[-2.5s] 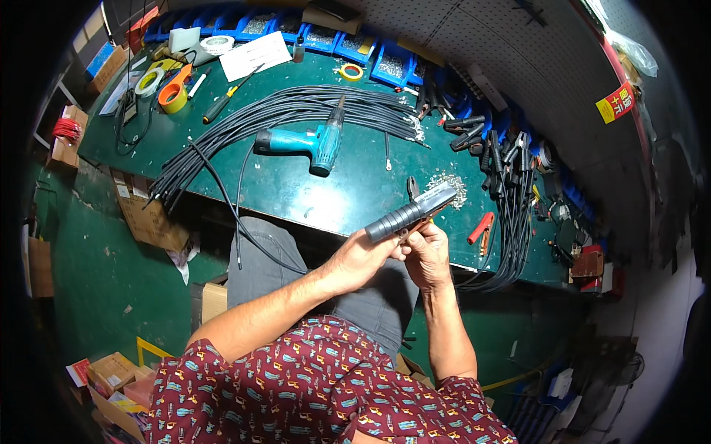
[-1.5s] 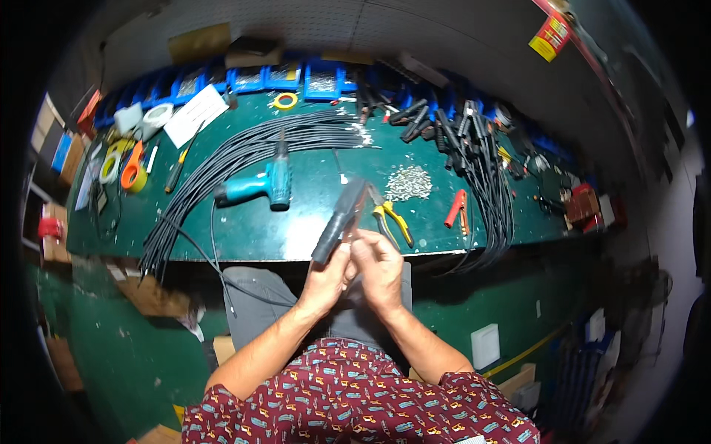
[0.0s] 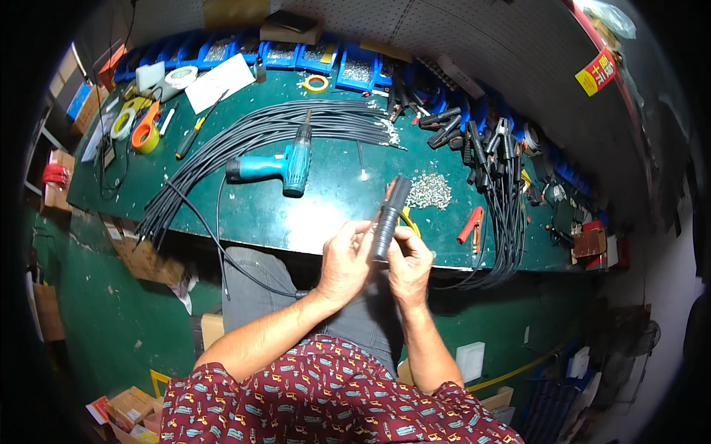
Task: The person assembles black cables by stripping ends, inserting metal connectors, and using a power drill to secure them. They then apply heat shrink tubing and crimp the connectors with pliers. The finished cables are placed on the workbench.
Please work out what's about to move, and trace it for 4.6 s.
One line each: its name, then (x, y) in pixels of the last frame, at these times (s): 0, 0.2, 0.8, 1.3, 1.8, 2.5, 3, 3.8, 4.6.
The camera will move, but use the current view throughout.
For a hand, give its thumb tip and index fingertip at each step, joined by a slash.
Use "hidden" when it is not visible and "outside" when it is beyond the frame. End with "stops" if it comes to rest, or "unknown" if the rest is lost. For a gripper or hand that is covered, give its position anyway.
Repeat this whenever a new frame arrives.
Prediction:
teal cordless drill: (282, 165) (282, 165) (282, 165) (282, 165) (284, 170) (281, 258) (278, 258) (275, 267) (276, 261)
black and copper battery clamp: (390, 215) (399, 221) (398, 217) (403, 211) (419, 202) (417, 208) (409, 215) (398, 232) (402, 236)
black cable: (235, 264) (237, 269) (237, 273) (269, 290) (253, 285) (219, 255) (219, 256) (216, 252) (214, 243)
left hand: (373, 238)/(372, 229) (376, 243)/(375, 233) (374, 250)/(368, 228) (297, 198)/(308, 164) (273, 185)/(281, 150) (290, 272)/(306, 277) (283, 270)/(293, 282) (276, 279)/(287, 291) (284, 285)/(286, 288)
right hand: (387, 238)/(385, 231) (385, 240)/(384, 231) (383, 233)/(380, 226) (396, 228)/(382, 220) (413, 226)/(396, 215) (412, 234)/(390, 223) (407, 241)/(383, 232) (398, 258)/(382, 245) (401, 261)/(380, 254)

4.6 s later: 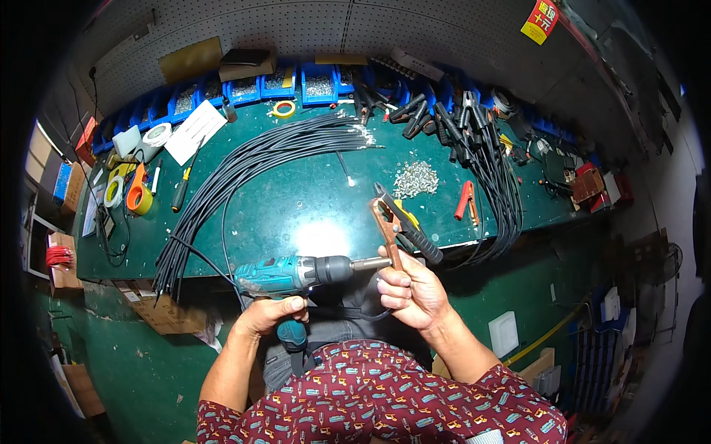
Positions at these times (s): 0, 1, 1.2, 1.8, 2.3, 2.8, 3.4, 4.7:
teal cordless drill: (289, 280) (290, 259) (283, 245) (284, 225) stops
yellow-handled pliers: (396, 206) (396, 206) (396, 206) (396, 206) (388, 206) (345, 201) (344, 267) (350, 306)
black and copper battery clamp: (397, 226) (397, 217) (426, 206) (441, 217) (467, 231) (459, 223) (430, 216) (381, 249)
black cable: (228, 277) (228, 280) (222, 274) (281, 298) (270, 290) (315, 295) (264, 286) (276, 293)
left hand: (301, 301)/(305, 304) (284, 274)/(306, 282) (284, 261)/(299, 266) (287, 220)/(290, 198) (414, 241)/(405, 226) (338, 218)/(329, 195) (336, 301)/(349, 288) (342, 329)/(335, 317)
right hand: (403, 250)/(381, 249) (401, 234)/(382, 224) (421, 223)/(399, 216) (434, 222)/(431, 206) (470, 231)/(453, 233) (456, 216)/(445, 215) (424, 214)/(409, 215) (374, 256)/(371, 255)

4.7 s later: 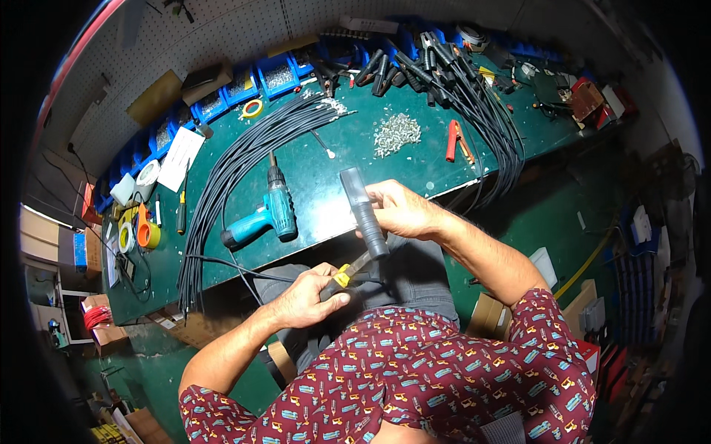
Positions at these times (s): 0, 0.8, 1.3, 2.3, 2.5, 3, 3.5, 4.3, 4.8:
yellow-handled pliers: (345, 275) (348, 274) (337, 269) (341, 272) (342, 272) (341, 262) (338, 243) (335, 188) (335, 188)
black and copper battery clamp: (363, 211) (372, 206) (364, 208) (361, 201) (362, 197) (358, 197) (397, 173) (478, 154) (530, 142)
black clamp handle sleeve: hidden hidden hidden hidden hidden hidden hidden (351, 260) (373, 231)
left hand: (348, 300)/(341, 290) (347, 305)/(355, 288) (337, 291)/(332, 283) (344, 294)/(339, 283) (350, 295)/(348, 279) (350, 287)/(344, 268) (347, 260)/(343, 254) (340, 276)/(336, 260) (367, 255)/(363, 238)
right hand: (357, 219)/(357, 220) (359, 211)/(358, 214) (360, 208)/(355, 209) (362, 200)/(359, 201) (365, 198)/(363, 198) (362, 197)/(370, 196) (389, 171)/(385, 173) (470, 143)/(461, 138) (524, 135)/(515, 127)

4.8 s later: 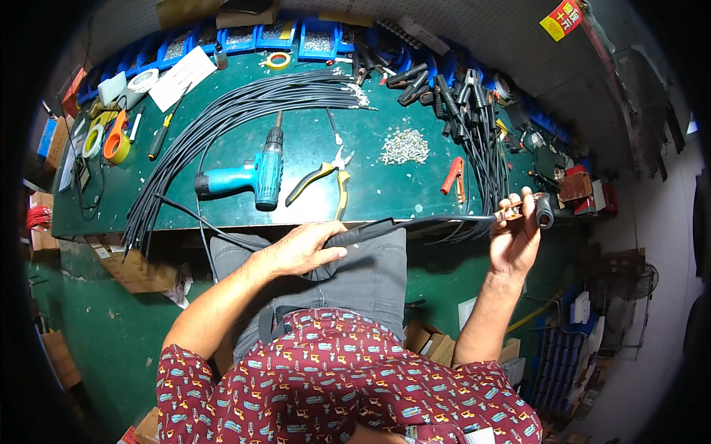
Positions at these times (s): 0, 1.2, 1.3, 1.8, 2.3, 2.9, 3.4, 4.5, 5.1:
black and copper battery clamp: (533, 210) (481, 207) (480, 206) (475, 206) (462, 221) (456, 223) (441, 275) (410, 260) (413, 262)
black cable: (250, 248) (249, 256) (249, 256) (260, 259) (277, 261) (276, 263) (287, 261) (275, 257) (280, 259)
black clamp handle sleeve: (361, 233) (417, 223) (419, 219) (438, 206) (433, 213) (424, 212) (400, 258) (395, 238) (401, 248)
left hand: (344, 254)/(343, 236) (413, 241)/(409, 222) (416, 238)/(415, 219) (419, 236)/(418, 221) (421, 224)/(426, 240) (413, 230)/(408, 236) (397, 280)/(384, 266) (388, 264)/(376, 254) (390, 264)/(381, 274)
right hand: (532, 202)/(526, 192) (477, 193)/(475, 181) (470, 194)/(476, 172) (499, 159)/(488, 152) (483, 174)/(467, 165) (490, 192)/(466, 176) (462, 201)/(428, 258) (423, 223)/(414, 238) (447, 218)/(402, 238)

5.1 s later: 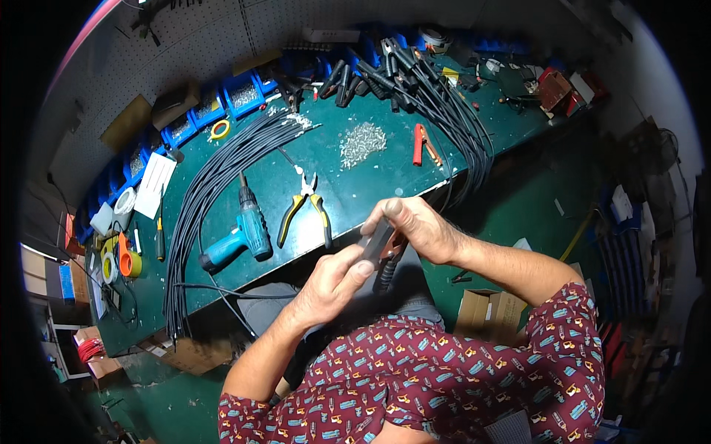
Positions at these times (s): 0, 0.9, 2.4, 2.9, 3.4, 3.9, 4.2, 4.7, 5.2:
black and copper battery clamp: (389, 250) (391, 208) hidden hidden hidden hidden hidden hidden hidden
black clamp handle sleeve: (377, 241) (374, 202) hidden hidden hidden hidden hidden hidden hidden
black and copper battery clamp: hidden hidden hidden hidden hidden (350, 88) (334, 125) (304, 219) (309, 239)
black cable: hidden hidden hidden hidden (194, 176) (225, 277) (262, 299) (252, 282) (277, 285)
left hand: (369, 261)/(371, 271) (362, 225)/(374, 233) (339, 239)/(339, 230) (209, 206)/(201, 196) (198, 174)/(194, 173) (236, 272)/(225, 275) (267, 305)/(258, 303) (259, 252)/(268, 264) (298, 262)/(293, 250)
right hand: (392, 196)/(370, 232) (439, 129)/(380, 146) (474, 159)/(478, 149) (466, 170)/(477, 157) (376, 133)/(380, 121) (338, 95)/(359, 91) (329, 128)/(334, 126) (333, 214)/(320, 217) (321, 217)/(315, 228)

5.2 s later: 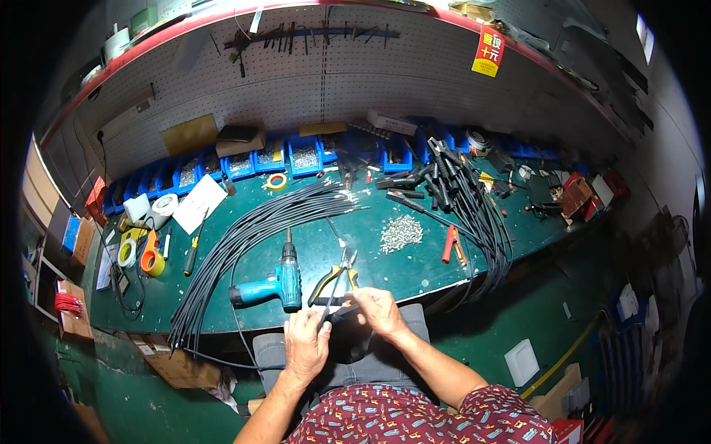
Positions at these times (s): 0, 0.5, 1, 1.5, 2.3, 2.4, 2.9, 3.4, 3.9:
black and copper battery clamp: (338, 307) (336, 306) (325, 300) (298, 233) (332, 254) stops
black cable: (300, 339) (304, 323) (302, 315) (266, 253) (300, 345) (288, 349) (314, 335) (340, 343) (338, 333)
black clamp handle sleeve: hidden (345, 325) (341, 311) (355, 328) (360, 274) (362, 271) (367, 293) (395, 273) (383, 287)
left hand: (326, 324)/(323, 312) (319, 307)/(327, 315) (303, 296)/(321, 305) (277, 233)/(282, 243) (316, 342)/(306, 339) (302, 350)/(290, 347) (333, 310)/(334, 298) (351, 332)/(355, 337) (347, 324)/(348, 328)
right hand: (356, 291)/(346, 299) (340, 295)/(337, 302) (343, 290)/(331, 296) (354, 300)/(344, 313) (346, 263)/(343, 259) (348, 260)/(345, 257) (348, 293)/(341, 298) (414, 248)/(395, 257) (401, 263)/(382, 273)

